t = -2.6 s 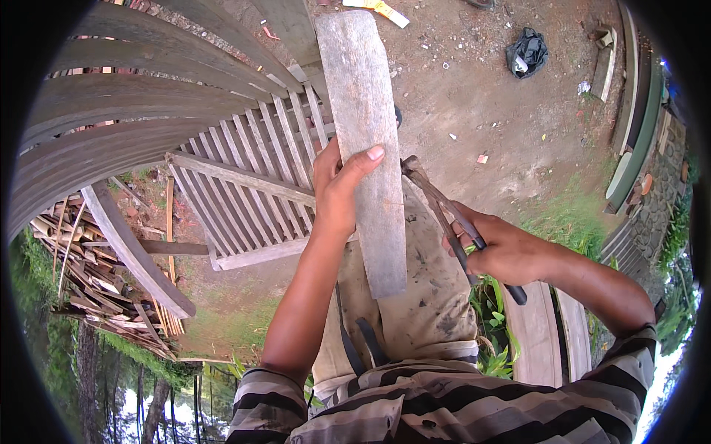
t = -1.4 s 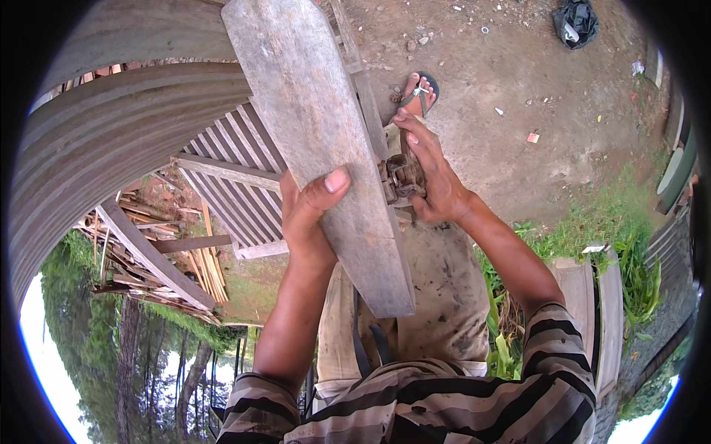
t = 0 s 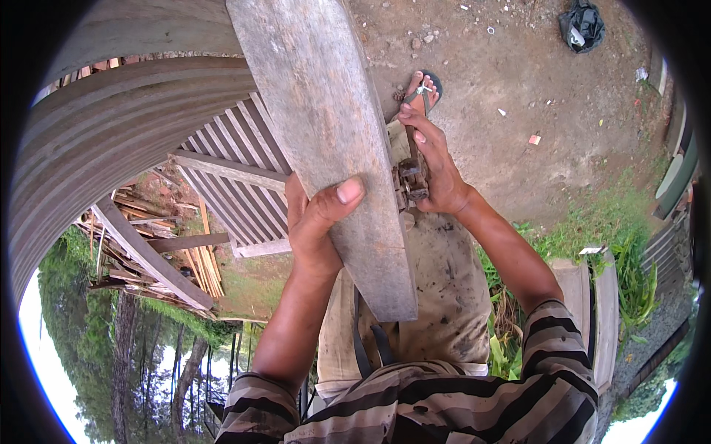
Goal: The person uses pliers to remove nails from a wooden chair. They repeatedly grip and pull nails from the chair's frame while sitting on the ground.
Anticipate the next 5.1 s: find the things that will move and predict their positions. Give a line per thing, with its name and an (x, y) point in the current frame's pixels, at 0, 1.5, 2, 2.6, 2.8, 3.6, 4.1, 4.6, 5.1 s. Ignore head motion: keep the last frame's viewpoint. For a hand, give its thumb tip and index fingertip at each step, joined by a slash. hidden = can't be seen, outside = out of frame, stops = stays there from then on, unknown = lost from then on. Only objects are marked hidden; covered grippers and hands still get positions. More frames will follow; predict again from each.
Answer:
rusty long-handled pincer pliers: (413, 175) (413, 178) (412, 179) (410, 180) (412, 184) (440, 177) (412, 184) (405, 184) (401, 184)
left hand: (344, 178)/(362, 151) (345, 180)/(363, 151) (344, 181)/(362, 151) (341, 179)/(362, 150) (339, 180)/(362, 151) (366, 183)/(375, 140) (344, 190)/(362, 158) (340, 191)/(356, 158) (341, 196)/(346, 140)
right hand: (422, 173)/(408, 132) (418, 177)/(405, 133) (419, 176)/(406, 132) (418, 179)/(405, 132) (424, 195)/(412, 140) (443, 193)/(437, 134) (425, 189)/(414, 131) (419, 187)/(408, 129) (417, 174)/(401, 124)

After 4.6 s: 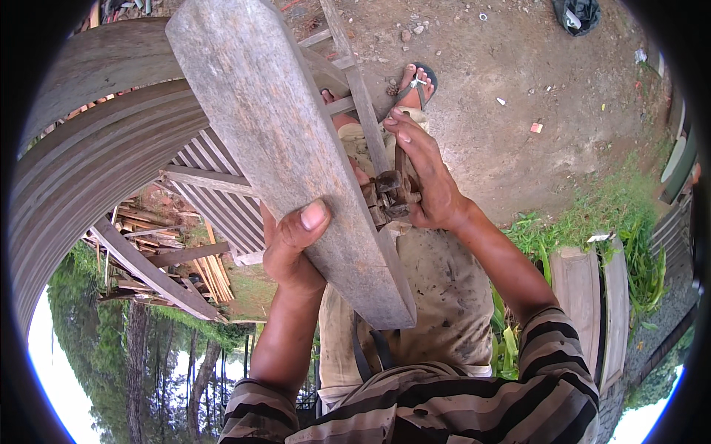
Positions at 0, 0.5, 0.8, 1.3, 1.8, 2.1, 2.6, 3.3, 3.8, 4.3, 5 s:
rusty long-handled pincer pliers: (397, 186) (392, 187) (392, 187) (409, 199) (455, 229) (500, 211) (435, 180) (406, 171) (402, 171) (408, 177) (494, 226)
left hand: (313, 209)/(336, 167) (315, 214)/(326, 148) (312, 213)/(333, 163) (309, 197)/(337, 159) (346, 176)/(363, 129) (349, 154)/(366, 116) (337, 175)/(355, 131) (320, 183)/(347, 147) (319, 184)/(341, 149) (322, 188)/(349, 146) (355, 162)/(373, 127)
right hand: (414, 187)/(392, 130) (410, 174)/(384, 124) (403, 173)/(381, 124) (433, 215)/(412, 147) (480, 287)/(456, 211) (536, 272)/(490, 210) (452, 204)/(431, 134) (422, 182)/(401, 128) (414, 177)/(393, 128) (425, 193)/(403, 136) (502, 272)/(454, 197)

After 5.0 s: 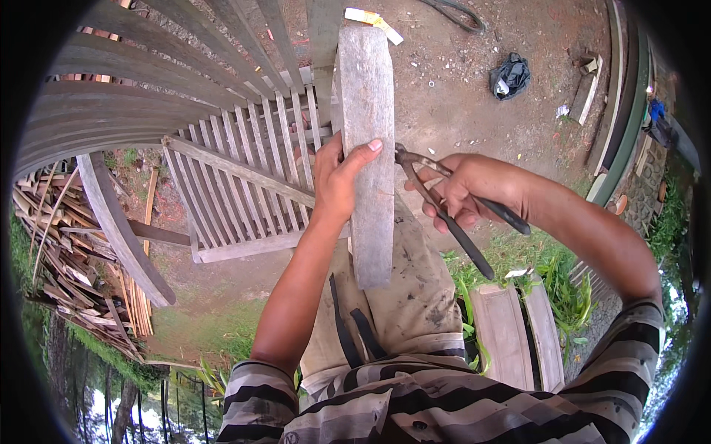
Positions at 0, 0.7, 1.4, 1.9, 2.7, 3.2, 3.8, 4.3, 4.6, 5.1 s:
rusty long-handled pincer pliers: (442, 191) (386, 182) (364, 173) (364, 174) (365, 172) (364, 173) (363, 174) (364, 175) (364, 175) (369, 186)
left hand: (372, 142)/(371, 133) (353, 161)/(349, 152) (361, 174)/(331, 165) stops
right hand: (452, 212)/(414, 181) (403, 201)/(396, 149) (374, 178)/(371, 131) (370, 174)/(369, 130) (368, 175)/(372, 128) unknown

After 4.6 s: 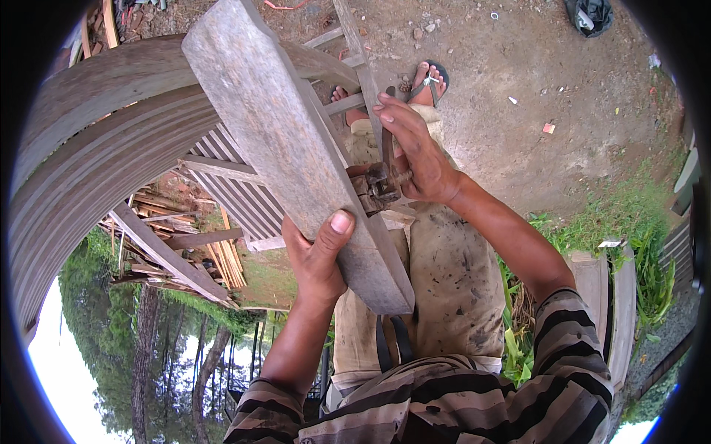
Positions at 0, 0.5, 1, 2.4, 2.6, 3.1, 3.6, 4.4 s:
rusty long-handled pincer pliers: (388, 172) (400, 183) (444, 164) (443, 123) (460, 129) (490, 198) (513, 176) outside
left hand: (344, 216)/(331, 172) (345, 208)/(331, 172) (366, 195)/(349, 152) (356, 203)/(329, 180) (354, 199)/(324, 178) (359, 180)/(330, 168) (328, 142)/(274, 138) (291, 117)/(210, 112)
right hand: (406, 161)/(377, 115) (419, 191)/(394, 136) (457, 196)/(434, 153) (452, 162)/(437, 101) (450, 186)/(435, 122) (486, 231)/(470, 209) (503, 186)/(485, 171) outside

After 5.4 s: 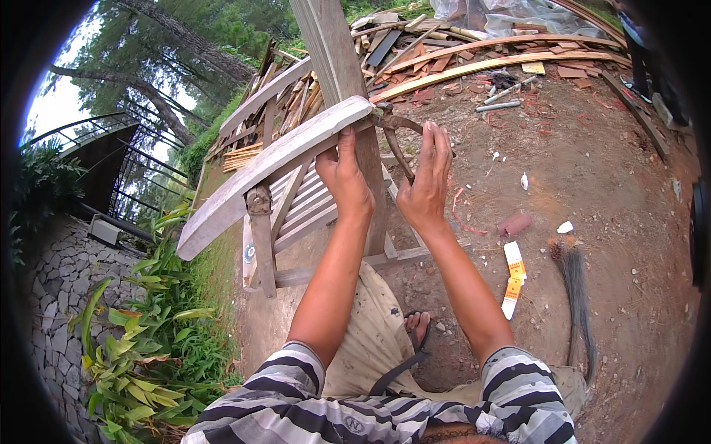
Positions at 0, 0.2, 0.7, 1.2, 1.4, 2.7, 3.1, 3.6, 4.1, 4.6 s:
rusty long-handled pincer pliers: (402, 135) (404, 140) (411, 138) (416, 128) (418, 128) (415, 136) (426, 122) (433, 124) (433, 124) (416, 130)
left hand: (347, 127)/(340, 118) (353, 121)/(348, 112) (360, 120)/(355, 107) (358, 119)/(359, 107) (359, 121)/(360, 108) (360, 118)/(363, 103) (371, 127)/(371, 111) (398, 125)/(372, 110) (391, 125)/(375, 107) (382, 131)/(366, 116)
right hand: (417, 175)/(432, 125) (422, 174)/(433, 126) (432, 165)/(425, 128) (439, 157)/(411, 126) (441, 157)/(415, 127) (418, 170)/(402, 136) (451, 156)/(417, 116) (447, 157)/(417, 122) (446, 153)/(414, 123) (426, 164)/(406, 126)

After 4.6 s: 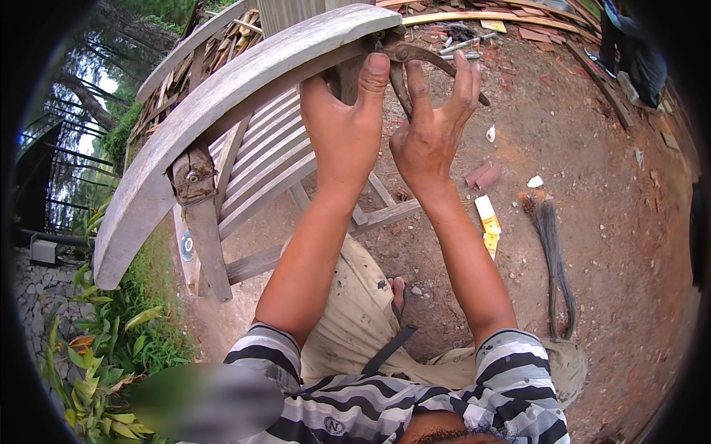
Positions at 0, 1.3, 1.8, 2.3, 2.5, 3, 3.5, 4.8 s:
rusty long-handled pincer pliers: (413, 67) (415, 62) (420, 63) (412, 63) (404, 67) (369, 91) (408, 75) (431, 63)
left hand: (395, 55)/(354, 40) (411, 76)/(420, 80) (441, 57)/(455, 42) (451, 62)/(461, 51) (444, 58)/(452, 56) (411, 90)/(404, 101) (434, 61)/(450, 58) (446, 46)/(466, 25)
right hand: (417, 109)/(407, 59) (467, 64)/(461, 56) (467, 63)/(458, 50) (457, 65)/(448, 48) (451, 76)/(442, 60) (396, 130)/(393, 110) (451, 82)/(445, 65) (482, 61)/(476, 42)

